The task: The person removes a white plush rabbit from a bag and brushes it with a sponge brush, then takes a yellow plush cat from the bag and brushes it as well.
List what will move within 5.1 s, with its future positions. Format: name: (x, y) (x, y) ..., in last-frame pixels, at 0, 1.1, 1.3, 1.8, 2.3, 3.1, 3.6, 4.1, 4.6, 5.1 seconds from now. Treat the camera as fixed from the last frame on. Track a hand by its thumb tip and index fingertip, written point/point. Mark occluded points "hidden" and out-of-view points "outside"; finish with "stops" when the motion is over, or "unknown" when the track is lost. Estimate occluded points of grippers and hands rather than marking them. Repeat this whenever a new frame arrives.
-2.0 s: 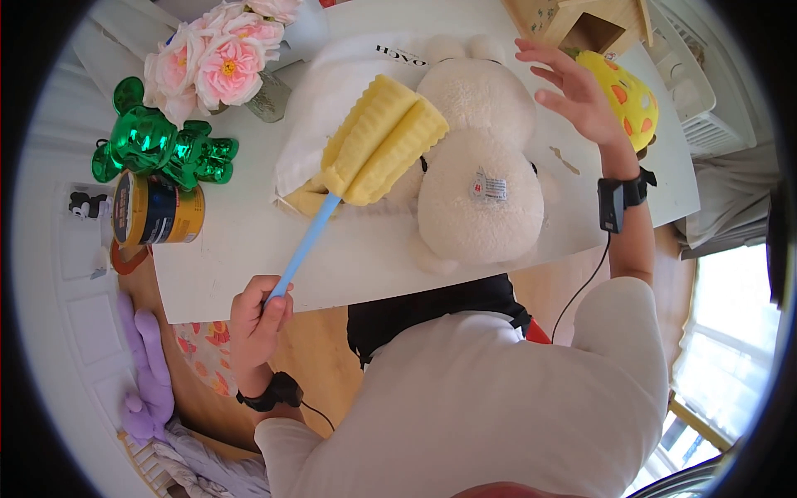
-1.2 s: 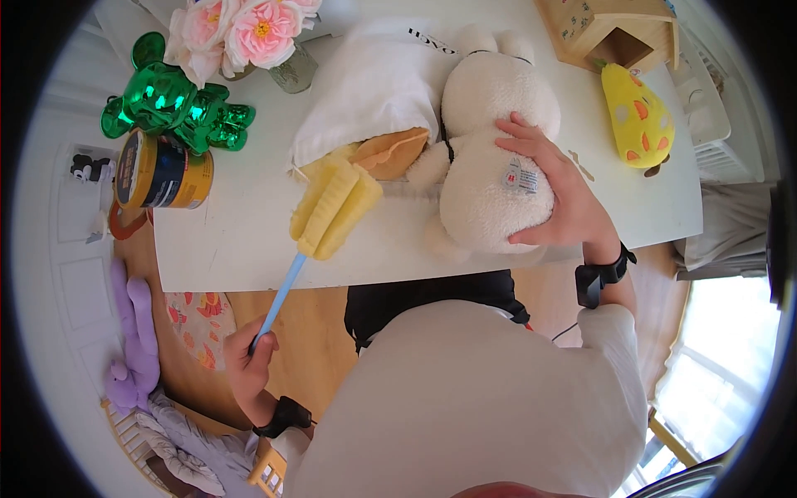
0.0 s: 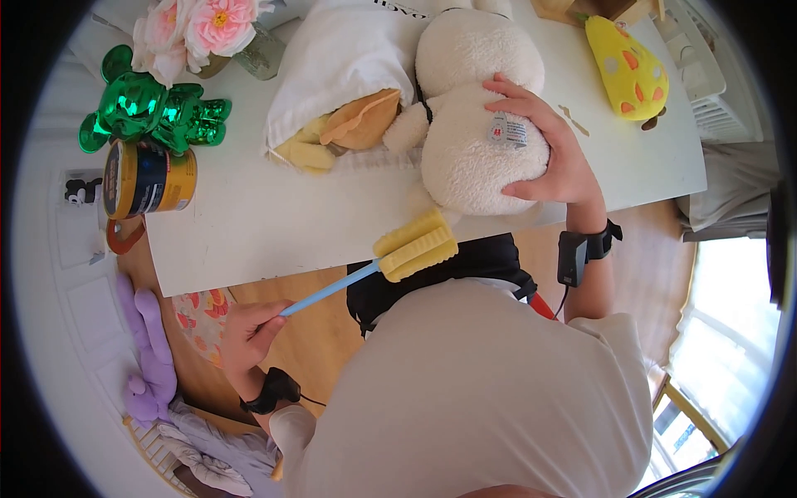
yellow sponge brush with blue handle: (396, 255) (294, 104) (284, 96) (277, 99) outside outside outside (298, 3) (328, 15) (226, 1)
white plush rabbit: (481, 106) (478, 109) (512, 96) (528, 18) (538, 15) stops
yellow plush cat with orange pillow: (339, 129) (339, 129) (339, 129) (339, 129) (325, 139) (430, 141) (549, 96) (441, 101) (442, 102) (431, 107)
white cloth drawstring bag: (342, 62) (342, 62) (342, 62) (342, 62) (382, 50) (366, 41) (346, 66) (332, 98) stops
left hand: (283, 315)/(288, 301) (250, 240)/(262, 222) (248, 236)/(262, 216) (244, 240)/(255, 221) (288, 119)/(276, 105) (269, 84)/(253, 82) (279, 103)/(267, 97) (288, 167)/(295, 165) (277, 184)/(283, 178) (270, 185)/(285, 179)
right hand: (504, 186)/(491, 111) (502, 192)/(515, 124) (561, 155)/(587, 91) (553, 68)/(543, 2) (366, 144)/(344, 113) (509, 122)/(500, 119) (621, 101)/(632, 91) (502, 151)/(498, 124) (511, 100)/(508, 45) (437, 89)/(437, 27)

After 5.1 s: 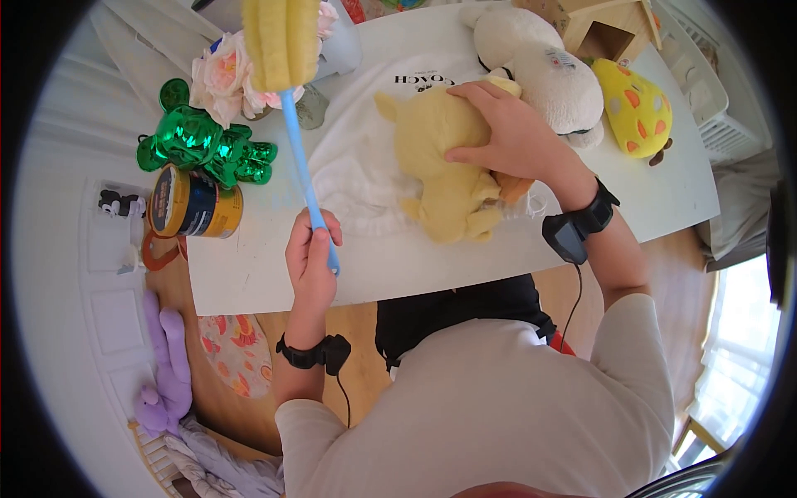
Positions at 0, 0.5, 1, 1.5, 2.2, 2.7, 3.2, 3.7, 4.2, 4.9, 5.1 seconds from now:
yellow sponge brush with blue handle: (283, 65) (409, 2) outside outside (418, 17) (249, 93) (248, 169) (141, 136) (356, 98) (468, 184) (387, 108)
yellow plush cat with orange pillow: (452, 164) (457, 162) (457, 166) (460, 162) (458, 162) (470, 157) (453, 168) (450, 166) (454, 164) (450, 157) (455, 165)
left hand: (319, 224)/(331, 221) (440, 51)/(433, 49) (450, 104)/(447, 98) (442, 87)/(437, 83) (438, 110)/(432, 85) (372, 100)/(385, 104) (363, 152)/(368, 147) (241, 186)/(270, 176) (327, 189)/(338, 172) (374, 219)/(389, 188) (341, 200)/(344, 164)
right hand: (456, 149)/(455, 94) (460, 153)/(461, 96) (461, 148)/(465, 94) (505, 204)/(519, 134) (507, 209)/(512, 139) (505, 219)/(523, 116) (493, 223)/(494, 144) (487, 212)/(498, 149) (492, 207)/(498, 152) stops

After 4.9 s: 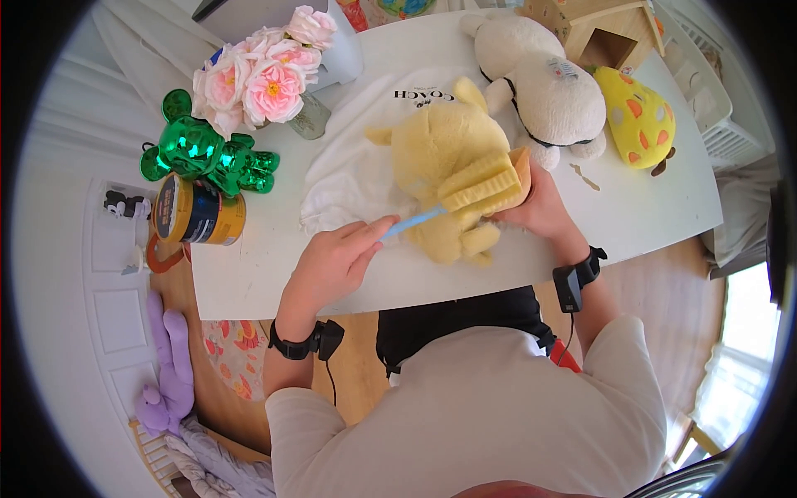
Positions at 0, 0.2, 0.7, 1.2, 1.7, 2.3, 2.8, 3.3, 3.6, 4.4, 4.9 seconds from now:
yellow sponge brush with blue handle: (464, 199) (384, 123) (443, 205) (424, 218) (418, 167) (418, 229) (469, 186) (391, 177) (385, 193) (418, 229) (295, 193)
yellow plush cat with orange pillow: (448, 169) (453, 177) (445, 164) (449, 169) (456, 183) (458, 174) (442, 176) (462, 181) (449, 180) (394, 180) (406, 188)
left hand: (371, 233)/(385, 204) (339, 214)/(342, 179) (356, 250)/(372, 217) (348, 271)/(364, 241) (347, 229)/(349, 206) (332, 285)/(339, 269) (360, 265)/(369, 244) (327, 265)/(331, 247) (323, 273)/(324, 259) (328, 299)/(327, 287) (289, 301)/(290, 291)
right hand: (489, 217)/(495, 168) (489, 217)/(495, 170) (487, 209)/(493, 165) (488, 210)/(493, 167) (491, 217)/(493, 172) (502, 216)/(507, 151) (494, 215)/(504, 168) (486, 221)/(500, 166) (465, 211)/(476, 146) (431, 228)/(430, 167) (429, 237)/(435, 184)

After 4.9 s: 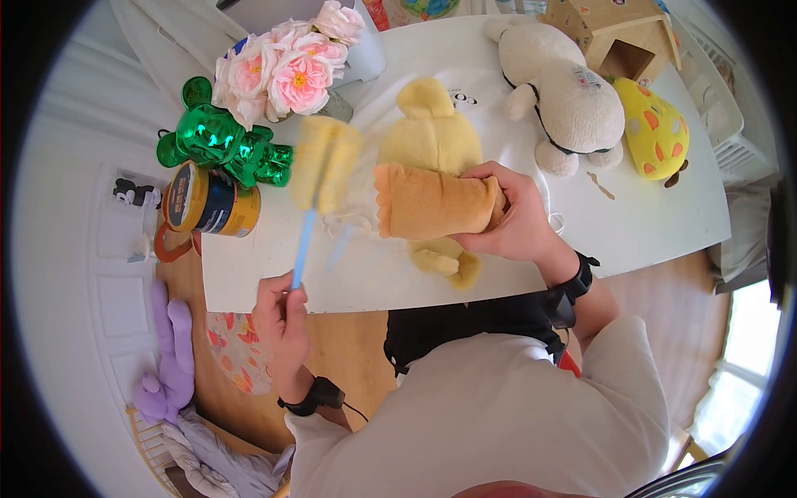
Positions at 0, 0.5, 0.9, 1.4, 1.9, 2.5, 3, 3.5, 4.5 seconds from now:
yellow sponge brush with blue handle: (318, 186) (338, 208) (393, 215) (411, 221) (369, 232) (381, 257) (362, 251) (279, 222) (430, 255)
yellow plush cat with orange pillow: (432, 187) (425, 191) (432, 179) (401, 172) (433, 188) (424, 183) (441, 184) (440, 180) (424, 196)
left hand: (306, 295)/(307, 285) (308, 314)/(307, 303) (316, 309)/(317, 297) (328, 306)/(330, 294) (316, 305)/(315, 293) (319, 306)/(317, 296) (312, 302)/(307, 288) (281, 292)/(273, 278) (353, 300)/(356, 294)
right hand: (453, 237)/(461, 184) (437, 242)/(445, 191) (430, 245)/(441, 197) (430, 246)/(438, 204) (438, 241)/(441, 201) (448, 222)/(446, 198) (469, 217)/(468, 192) (468, 221)/(468, 184) (483, 192)/(477, 224)

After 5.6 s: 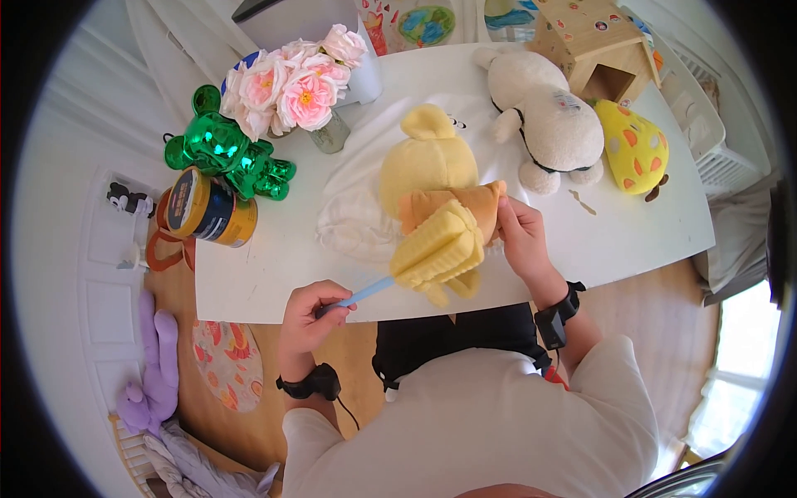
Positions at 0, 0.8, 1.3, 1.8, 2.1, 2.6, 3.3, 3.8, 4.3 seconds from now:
yellow sponge brush with blue handle: (421, 263) (438, 255) (315, 212) (335, 200) (331, 204) (351, 213) (361, 221) (360, 217) (349, 213)
yellow plush cat with orange pillow: (433, 195) (409, 210) (411, 215) (430, 212) (439, 210) (457, 214) (470, 220) (473, 207) (457, 203)
left hand: (342, 307)/(346, 295) (342, 311)/(349, 297) (294, 293)/(291, 279) (312, 286)/(305, 259) (324, 293)/(313, 261) (329, 297)/(321, 268) (329, 297)/(326, 277) (322, 292)/(325, 276) (320, 287)/(327, 275)
right hand: (500, 201)/(484, 218) (456, 219)/(453, 229) (458, 222)/(455, 234) (491, 203)/(477, 194) (485, 206)/(481, 179) (474, 160)/(485, 122) (488, 208)/(481, 149) (501, 188)/(498, 135) (484, 190)/(483, 139)

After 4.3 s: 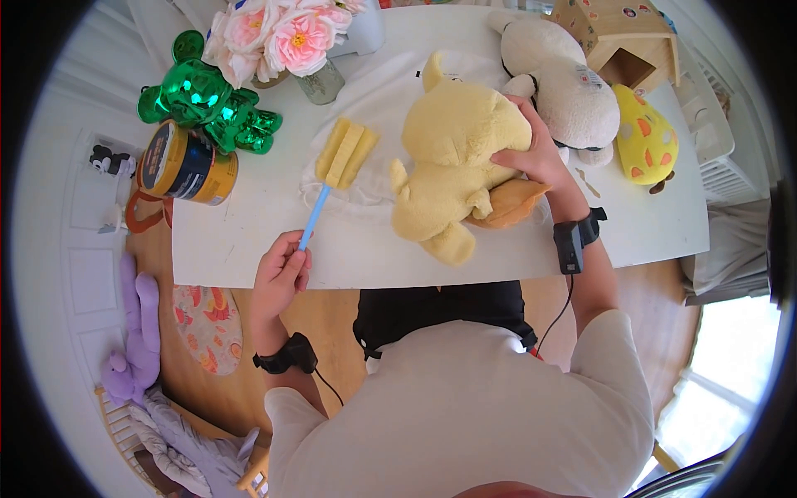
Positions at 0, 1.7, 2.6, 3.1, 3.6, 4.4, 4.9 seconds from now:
yellow sponge brush with blue handle: (337, 169) (302, 164) (302, 163) (301, 163) (301, 163) (301, 163) hidden
left hand: (302, 251)/(310, 237) (287, 238)/(300, 234) (287, 237)/(300, 235) unknown

